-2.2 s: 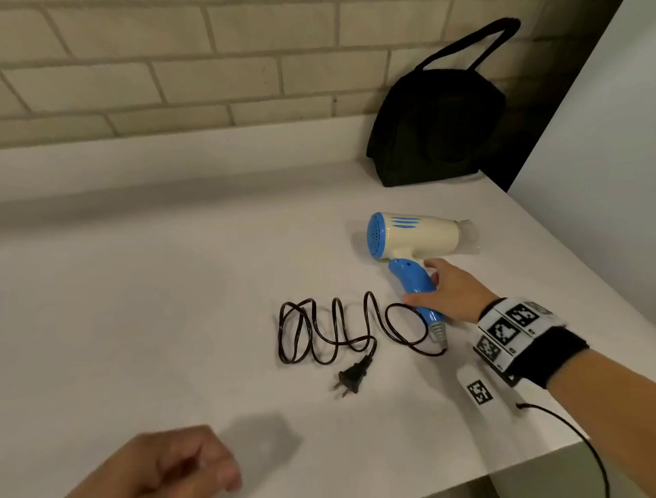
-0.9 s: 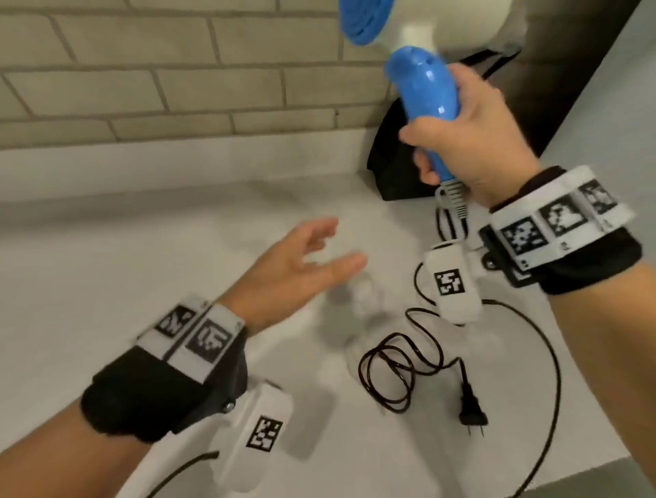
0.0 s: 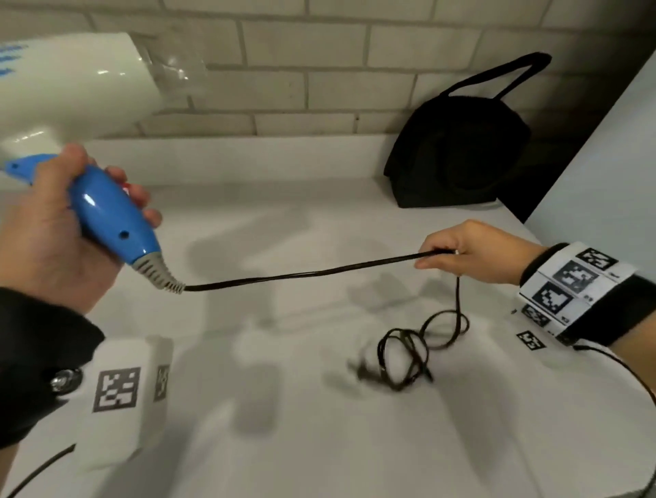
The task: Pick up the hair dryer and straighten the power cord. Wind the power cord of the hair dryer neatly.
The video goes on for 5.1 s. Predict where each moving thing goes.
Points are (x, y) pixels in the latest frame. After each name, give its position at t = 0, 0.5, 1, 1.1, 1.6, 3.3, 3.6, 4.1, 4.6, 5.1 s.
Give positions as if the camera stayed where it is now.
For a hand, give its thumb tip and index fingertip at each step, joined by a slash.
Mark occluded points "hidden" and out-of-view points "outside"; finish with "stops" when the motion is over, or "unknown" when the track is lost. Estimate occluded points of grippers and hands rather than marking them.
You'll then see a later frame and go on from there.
white and blue hair dryer: (67, 118) (159, 205) (216, 260) (225, 268) (247, 268) stops
black power cord with plug: (410, 277) (405, 267) (398, 255) (397, 252) (393, 269) (382, 259) hidden hidden hidden (342, 275)

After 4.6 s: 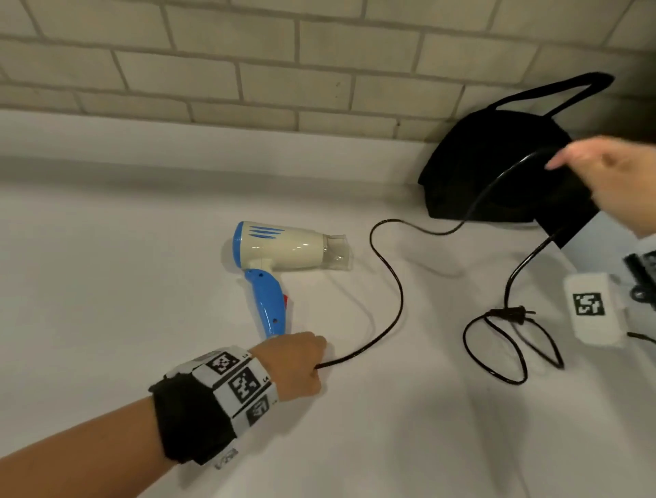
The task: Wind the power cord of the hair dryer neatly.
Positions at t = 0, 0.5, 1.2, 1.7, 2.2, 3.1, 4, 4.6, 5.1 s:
black power cord with plug: hidden (368, 273) (327, 244) (360, 285) (346, 298) (319, 275) (299, 250) (322, 295) (313, 306)

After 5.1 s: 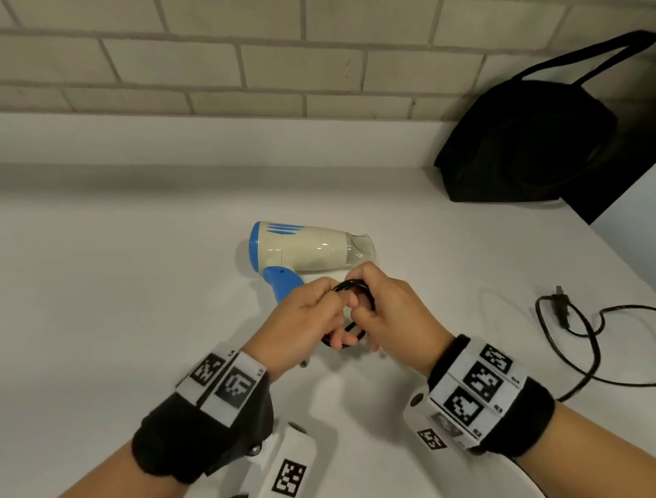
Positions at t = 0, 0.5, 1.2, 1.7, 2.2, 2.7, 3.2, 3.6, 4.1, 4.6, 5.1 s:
black power cord with plug: (353, 310) (340, 326) (355, 280) (357, 273) (362, 273) (334, 304) (329, 296) (303, 268) (341, 263) (349, 318) (343, 305)
left hand: (345, 289)/(351, 310) (331, 285)/(330, 321) (340, 246)/(339, 298) (395, 286)/(382, 299) (348, 254)/(327, 305) (325, 255)/(322, 312) (310, 252)/(302, 281) (265, 233)/(268, 263) (362, 270)/(358, 293) (354, 268)/(340, 341) (330, 255)/(316, 303)
right hand: (352, 299)/(342, 292) (346, 311)/(343, 318) (359, 302)/(362, 296) (378, 344)/(361, 349) (385, 267)/(364, 249) (330, 273)/(316, 271) (330, 269)/(318, 259) (372, 291)/(360, 271) (330, 343)/(328, 356) (344, 322)/(336, 247) (332, 273)/(333, 287)

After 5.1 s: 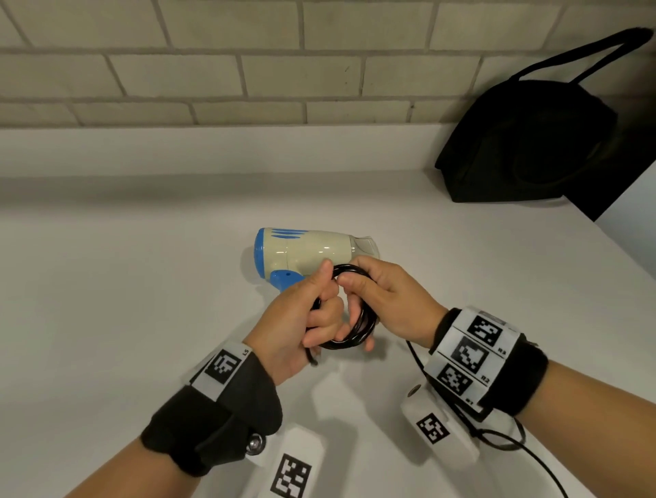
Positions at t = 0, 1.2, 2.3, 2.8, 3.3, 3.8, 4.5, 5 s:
black power cord with plug: (348, 306) (321, 274) (319, 253) (344, 268) (336, 294) (330, 306) (343, 276) (356, 319)
left hand: (334, 257)/(321, 304) (296, 236)/(296, 273) (289, 208)/(288, 250) (393, 291)/(376, 288) (359, 294)/(343, 311) (316, 268)/(289, 309) (370, 293)/(354, 295) (392, 336)/(361, 345)
right hand: (336, 275)/(337, 289) (338, 268)/(332, 229) (350, 273)/(328, 222) (347, 335)/(346, 359) (358, 341)/(353, 343) (342, 269)/(325, 265) (336, 334)/(343, 336) (393, 341)/(393, 343)

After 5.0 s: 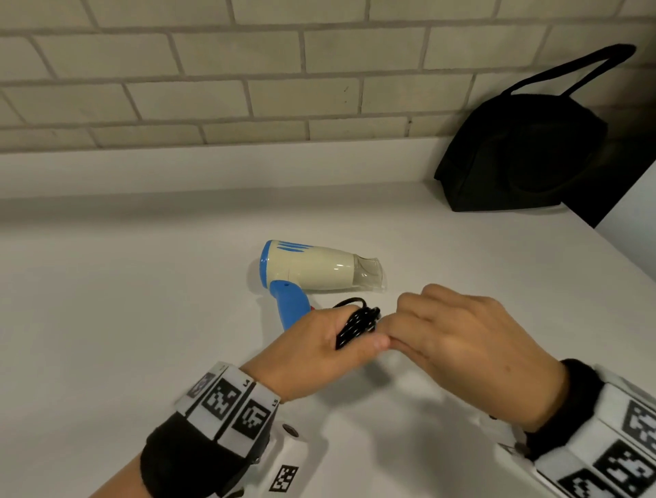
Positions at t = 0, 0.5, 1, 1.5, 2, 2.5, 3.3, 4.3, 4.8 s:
black power cord with plug: (357, 322) (364, 350) (336, 330) (362, 334) (369, 348) (363, 321) (353, 315) (364, 322) (373, 351)
left hand: (390, 337)/(362, 348) (371, 342)/(326, 358) (345, 304)/(338, 320) (362, 307)/(357, 310) (370, 327)/(381, 291) (344, 294)/(352, 250) (353, 296)/(336, 255) (368, 283)/(369, 280) (378, 312)/(377, 329)
right hand: (392, 342)/(392, 345) (326, 294)/(319, 287) (344, 286)/(340, 297) (350, 282)/(343, 292) (357, 306)/(344, 327) (355, 332)/(344, 310) (362, 330)/(354, 315) (361, 339)/(349, 324) (377, 268)/(375, 265)

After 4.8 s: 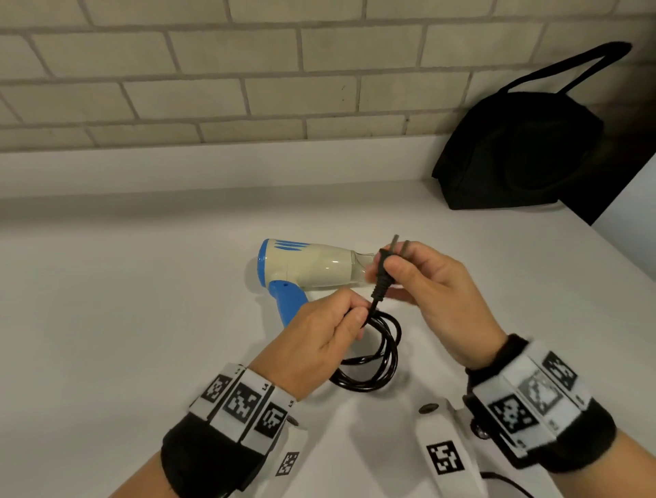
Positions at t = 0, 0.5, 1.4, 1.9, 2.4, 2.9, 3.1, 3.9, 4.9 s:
black power cord with plug: (369, 347) (372, 348) (349, 315) (339, 313) (342, 305) (347, 307) (349, 311) (330, 290) (346, 322)
left hand: (374, 308)/(373, 326) (383, 335)/(397, 294) (359, 302)/(344, 265) (344, 291)/(325, 258) (347, 280)/(348, 255) (343, 277)/(345, 255) (354, 308)/(347, 258) (316, 273)/(319, 251) (333, 286)/(346, 282)
right hand: (373, 266)/(371, 262) (351, 285)/(343, 299) (336, 334)/(346, 291) (341, 342)/(344, 275) (352, 315)/(337, 284) (353, 302)/(345, 290) (348, 299)/(348, 281) (360, 300)/(355, 281) (356, 338)/(330, 330)

